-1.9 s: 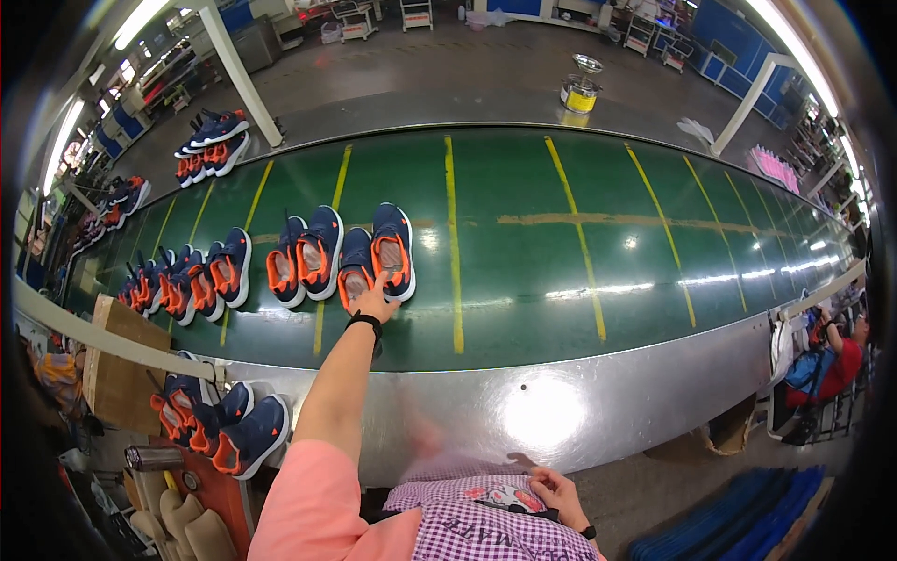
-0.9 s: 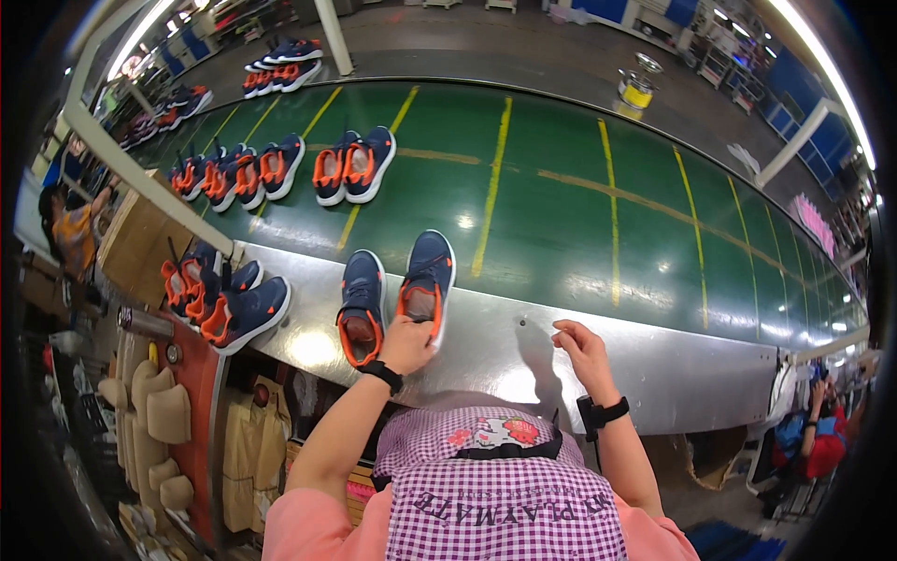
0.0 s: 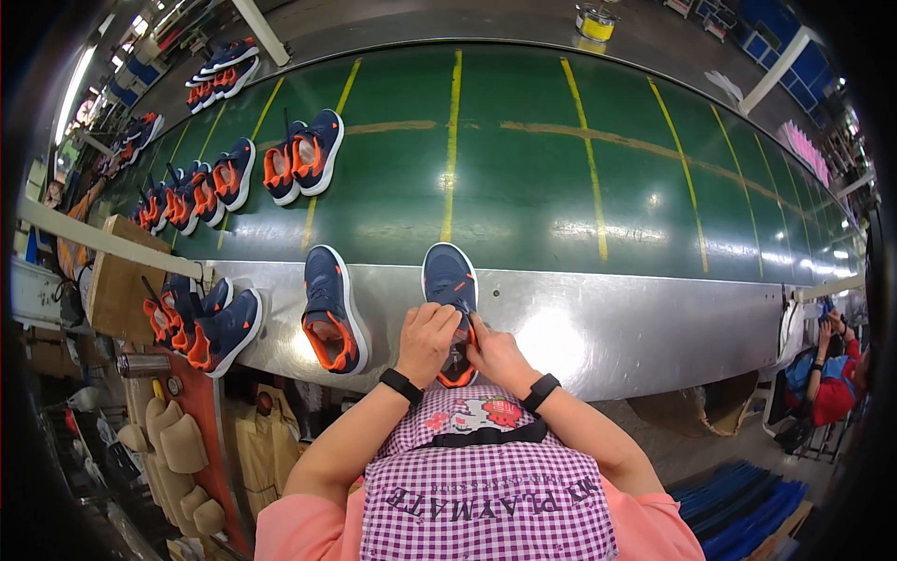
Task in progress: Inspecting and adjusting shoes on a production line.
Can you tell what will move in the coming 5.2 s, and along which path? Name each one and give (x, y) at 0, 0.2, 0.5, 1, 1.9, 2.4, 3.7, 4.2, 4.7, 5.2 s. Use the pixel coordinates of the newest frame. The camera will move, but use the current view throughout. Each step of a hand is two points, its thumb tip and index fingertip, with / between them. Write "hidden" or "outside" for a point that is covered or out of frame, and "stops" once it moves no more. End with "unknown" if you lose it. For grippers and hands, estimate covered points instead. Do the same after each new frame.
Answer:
navy and orange sneaker, right foot: (450, 306) (449, 307) (442, 302) (443, 300) (442, 298) (447, 297) (430, 301) (414, 306) (408, 310) (459, 303)
left hand: (453, 332)/(459, 312) (438, 343)/(449, 324) (455, 342)/(459, 331) (447, 348)/(454, 324) (450, 348)/(461, 325) (440, 345)/(450, 328) (441, 338)/(450, 323) (423, 347)/(414, 308) (428, 340)/(431, 329) (353, 366)/(345, 357)
right hand: (471, 346)/(474, 311) (476, 343)/(476, 313) (467, 341)/(468, 316) (471, 342)/(466, 313) (467, 272)/(467, 299) (469, 310)/(470, 327) (468, 324)/(464, 336) (442, 339)/(450, 297) (454, 340)/(454, 309) (506, 319)/(508, 297)

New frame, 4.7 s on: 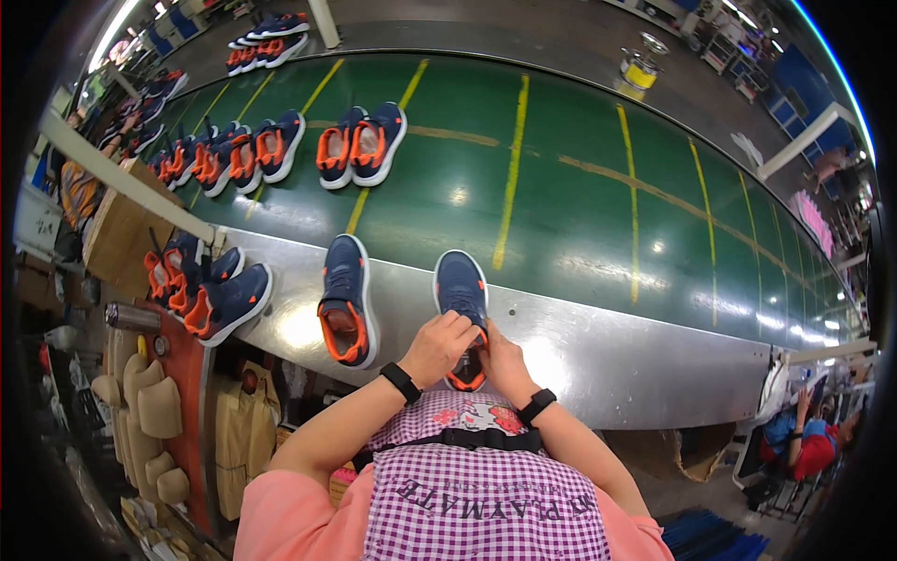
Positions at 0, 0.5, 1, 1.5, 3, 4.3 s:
navy and orange sneaker, left foot: (346, 300) (358, 301) (427, 310) (431, 305) (448, 320) (444, 324)
navy and orange sneaker, right foot: (462, 311) (498, 315) (464, 327) stops
left hand: (468, 344)/(473, 334) (380, 359)/(374, 348) (425, 341)/(426, 328) (431, 339)/(435, 328) (427, 323)/(429, 344) (431, 338)/(423, 353)
right hand: (484, 349)/(489, 320) (535, 337)/(539, 317) (470, 366)/(466, 353) (428, 372)/(429, 353) (440, 373)/(462, 375) (430, 375)/(447, 375)

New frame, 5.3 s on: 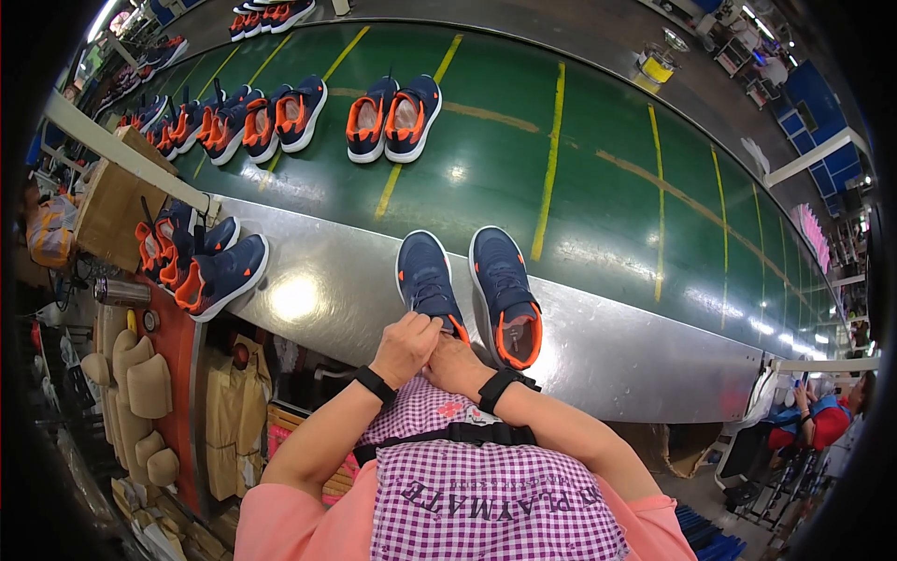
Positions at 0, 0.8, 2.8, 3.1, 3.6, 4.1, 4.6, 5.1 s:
navy and orange sneaker, left foot: (430, 292) (431, 293) (419, 303) (419, 296) (429, 294) (599, 205) stops
navy and orange sneaker, right foot: (505, 297) (505, 297) (505, 297) (505, 297) (489, 292) (641, 221) (638, 234) (638, 234)
navy and orange sneaker, right foot: (412, 118) (412, 118) (412, 118) (412, 118) (412, 118) (412, 118) (412, 118) (422, 140)
left hand: (435, 335)/(438, 323) (440, 337)/(442, 329) (433, 339)/(433, 332) (431, 329)/(432, 307) (418, 325)/(402, 297) (375, 319)/(370, 310) (393, 189)/(387, 161) (399, 189)/(394, 165)
right hand: (424, 366)/(424, 349) (419, 365)/(422, 348) (457, 370)/(449, 342) (456, 365)/(449, 346) (457, 371)/(457, 345) (600, 267)/(608, 247) (557, 363)/(558, 348) (509, 407)/(511, 399)

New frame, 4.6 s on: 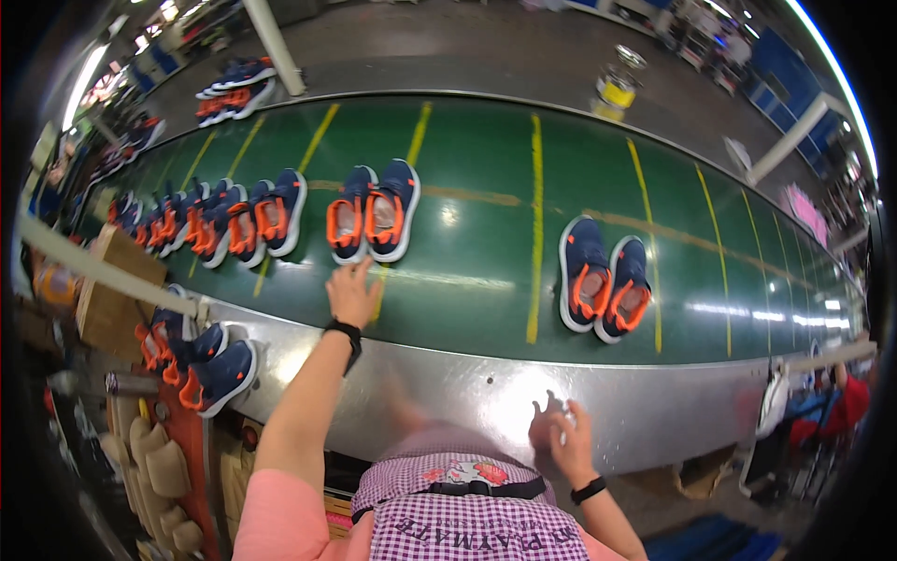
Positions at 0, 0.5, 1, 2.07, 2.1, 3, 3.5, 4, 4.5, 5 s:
navy and orange sneaker, left foot: (349, 216) (354, 233) (340, 362) (325, 378) stops
navy and orange sneaker, right foot: (391, 210) (398, 232) (395, 365) (427, 397) (424, 397) (433, 375) (425, 385) (421, 390) stops
left hand: (378, 285)/(368, 258) (384, 283)/(377, 258) (382, 438)/(374, 414) (443, 447)/(431, 441) (443, 447)/(431, 443) (435, 413)/(438, 397) (423, 424)/(428, 407) (427, 428)/(437, 409) (420, 425)/(429, 414) (415, 426)/(423, 416)
right hand: (555, 431)/(554, 418) (513, 478)/(514, 470) (510, 415)/(507, 406) (421, 394)/(431, 415) (414, 392)/(426, 413) (437, 426)/(456, 387) (450, 422)/(457, 392) (456, 370)/(454, 393) (452, 397)/(451, 411) (442, 404)/(445, 418)

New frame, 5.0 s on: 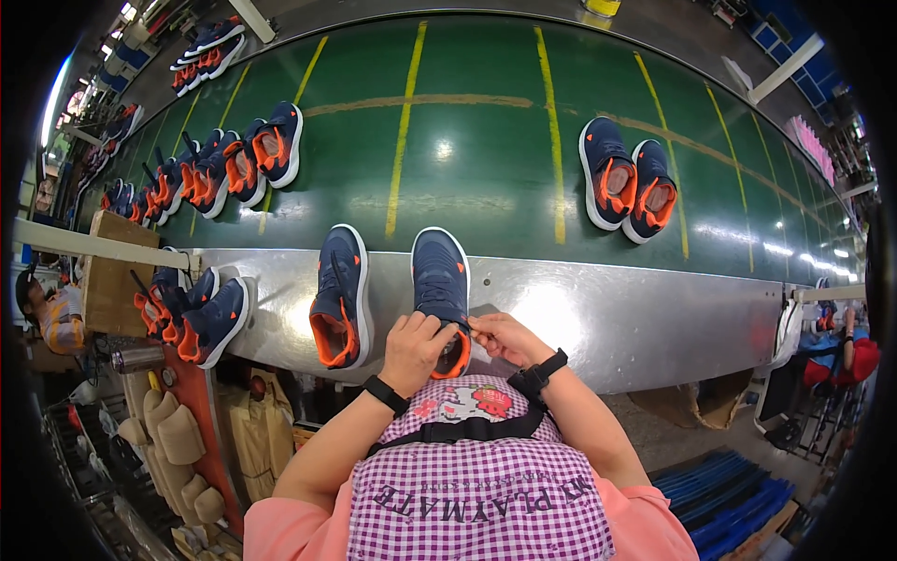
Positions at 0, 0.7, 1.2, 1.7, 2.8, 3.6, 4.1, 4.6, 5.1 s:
navy and orange sneaker, left foot: (341, 296) (341, 296) (341, 296) (341, 296) (366, 294) (396, 304) (388, 305) (392, 305) (407, 296)
navy and orange sneaker, right foot: (442, 299) (440, 292) (434, 289) (449, 290) (489, 276) stops
left hand: (444, 340)/(453, 328) (445, 332)/(453, 315) (443, 326)/(446, 294) (411, 334)/(393, 304) (383, 312)/(383, 301) (372, 262)/(357, 248) (372, 318)/(375, 315) (390, 317)/(400, 319) (418, 321)/(416, 295)
right hand: (472, 317)/(476, 332) (453, 334)/(474, 313) (453, 328)/(474, 323) (472, 316)/(492, 318) (397, 370)/(389, 346) (409, 372)/(425, 355) (412, 363)/(424, 353) (424, 368)/(436, 360) (429, 354)/(438, 350)

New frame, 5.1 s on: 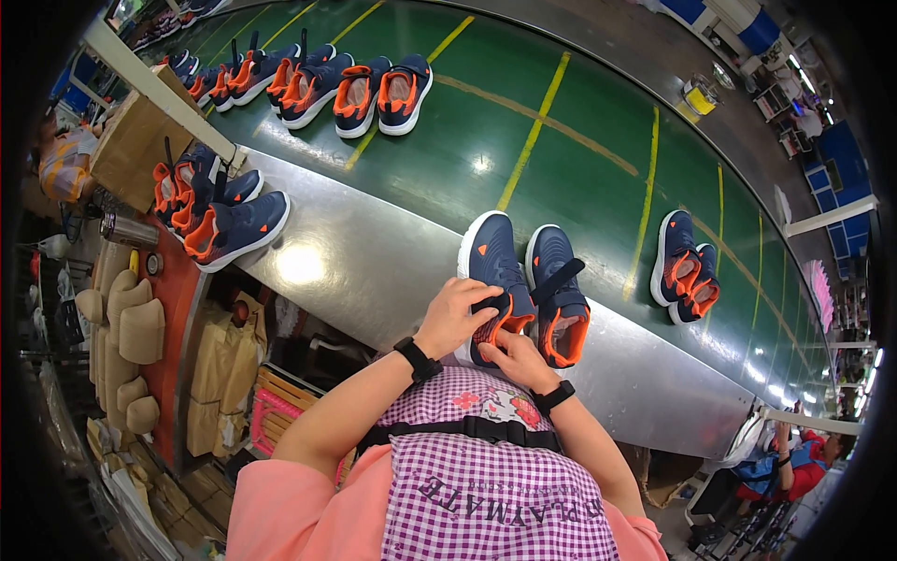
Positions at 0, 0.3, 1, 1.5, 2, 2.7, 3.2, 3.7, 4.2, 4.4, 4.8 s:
navy and orange sneaker, left foot: (493, 285) (496, 285) (480, 286) (480, 284) (473, 284) (456, 283) (451, 281) (453, 278) (451, 278) (451, 278) (460, 278)
left hand: (491, 312)/(499, 287) (500, 305)/(500, 297) (462, 283)/(458, 277) (477, 300)/(477, 291) (409, 240)/(408, 242) (461, 247)/(458, 244) (446, 286)/(440, 296) (452, 296)/(444, 306) (455, 305)/(444, 320) (452, 304)/(434, 316) (443, 277)/(440, 302)
right hand: (483, 346)/(487, 345) (484, 348)/(491, 349) (467, 346)/(478, 345) (467, 346)/(478, 346) (462, 346)/(474, 345) (436, 346)/(450, 341) (447, 348)/(460, 347) (449, 348)/(466, 350) (451, 351)/(466, 352) (447, 346)/(464, 347) (456, 339)/(469, 345)

